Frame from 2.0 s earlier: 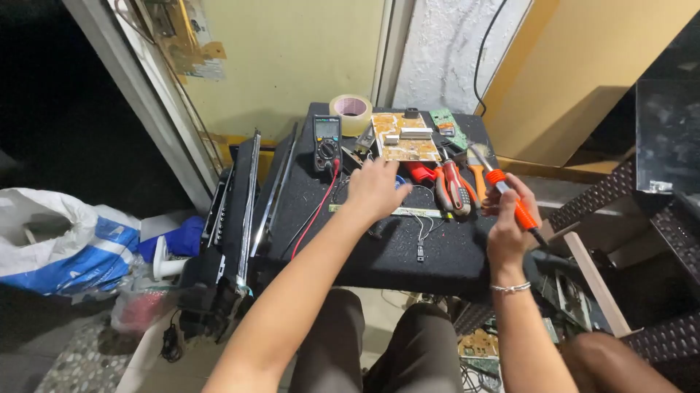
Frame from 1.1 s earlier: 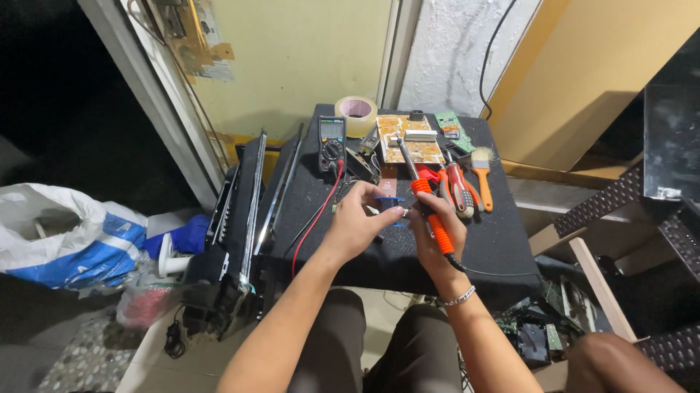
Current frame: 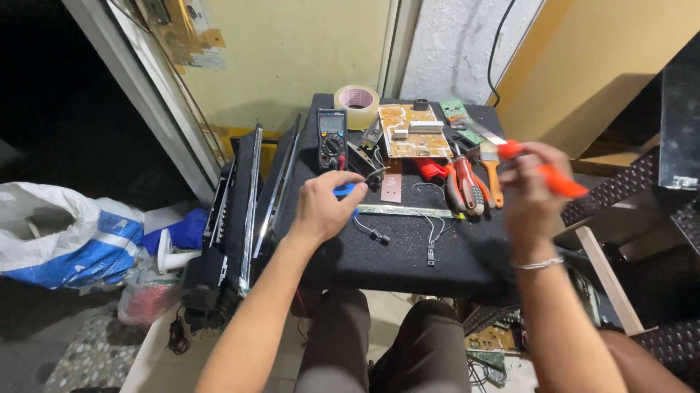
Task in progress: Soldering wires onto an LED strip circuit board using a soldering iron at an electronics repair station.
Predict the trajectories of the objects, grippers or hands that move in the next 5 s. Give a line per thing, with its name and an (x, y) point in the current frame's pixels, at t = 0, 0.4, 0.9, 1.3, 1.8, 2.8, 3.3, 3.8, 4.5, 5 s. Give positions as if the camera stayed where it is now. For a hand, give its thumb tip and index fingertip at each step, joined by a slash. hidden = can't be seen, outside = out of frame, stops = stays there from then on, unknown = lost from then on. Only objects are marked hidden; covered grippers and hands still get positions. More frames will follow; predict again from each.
orange-handled soldering iron: (511, 151) (559, 153) (466, 178) (461, 192) (451, 195) (448, 196) (448, 196) (446, 196) (444, 202) (444, 203)
blue solder wire spool: (345, 190) (344, 193) (357, 213) (356, 215) (356, 214) (356, 214) (355, 214) (355, 214) (352, 218) (353, 220)
left hand: (364, 186)/(361, 182) (361, 191)/(352, 193) (373, 209)/(364, 209) (371, 209)/(364, 210) (371, 210)/(364, 212) (370, 211)/(364, 212) (370, 211)/(363, 212) (369, 211)/(362, 212) (367, 213)/(360, 214) (369, 216)/(359, 215)
right hand: (524, 158)/(525, 150) (579, 140)/(577, 160) (479, 166)/(482, 177) (470, 178)/(469, 184) (459, 180)/(458, 189) (457, 181)/(456, 189) (456, 181)/(455, 189) (454, 181)/(453, 189) (452, 187)/(453, 197) (450, 188)/(453, 199)

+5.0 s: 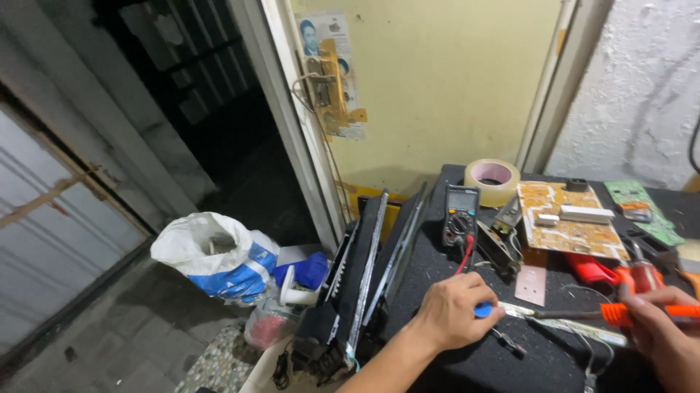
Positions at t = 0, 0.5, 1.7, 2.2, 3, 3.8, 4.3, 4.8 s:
right hand: (627, 297)/(630, 312) (620, 286)/(610, 300) (626, 292)/(627, 308) (635, 293)/(633, 303) stops

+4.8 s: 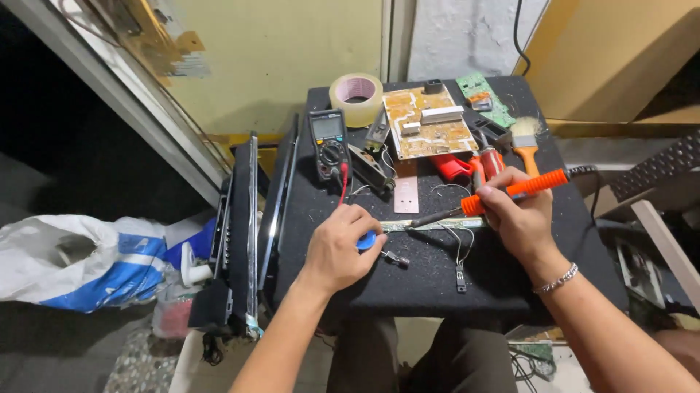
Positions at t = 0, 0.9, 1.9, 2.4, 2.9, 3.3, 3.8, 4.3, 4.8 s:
orange-handled soldering iron: (474, 205) (475, 206) (477, 219) (480, 229) (495, 231) (484, 229) (481, 227) stops
blue solder wire spool: (365, 240) (368, 239) (364, 238) (348, 238) (344, 227) (364, 239) stops
left hand: (382, 237)/(378, 236) (384, 234)/(378, 234) (381, 235)/(375, 235) (372, 231)/(367, 229) (353, 238)/(354, 229) (382, 236)/(376, 234) stops
right hand: (480, 187)/(480, 193) (482, 187)/(481, 193) (488, 222)/(482, 215) (495, 230)/(485, 219) (506, 229)/(500, 223) (499, 231)/(488, 219) (497, 233)/(495, 223) stops

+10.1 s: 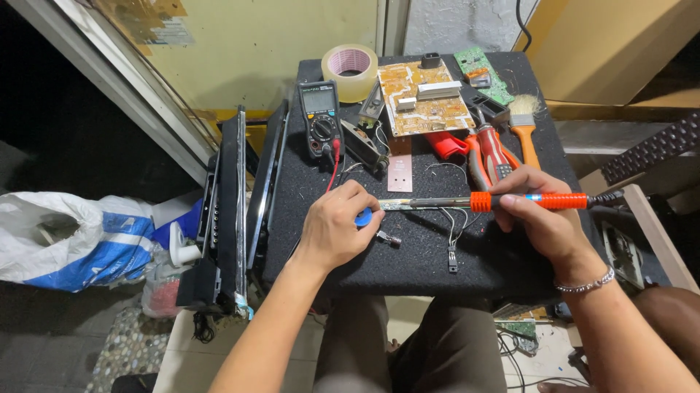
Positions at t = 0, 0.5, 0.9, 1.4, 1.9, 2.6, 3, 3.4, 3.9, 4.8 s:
blue solder wire spool: (362, 218) (364, 219) (369, 221) (371, 222) (369, 219) (369, 210) stops

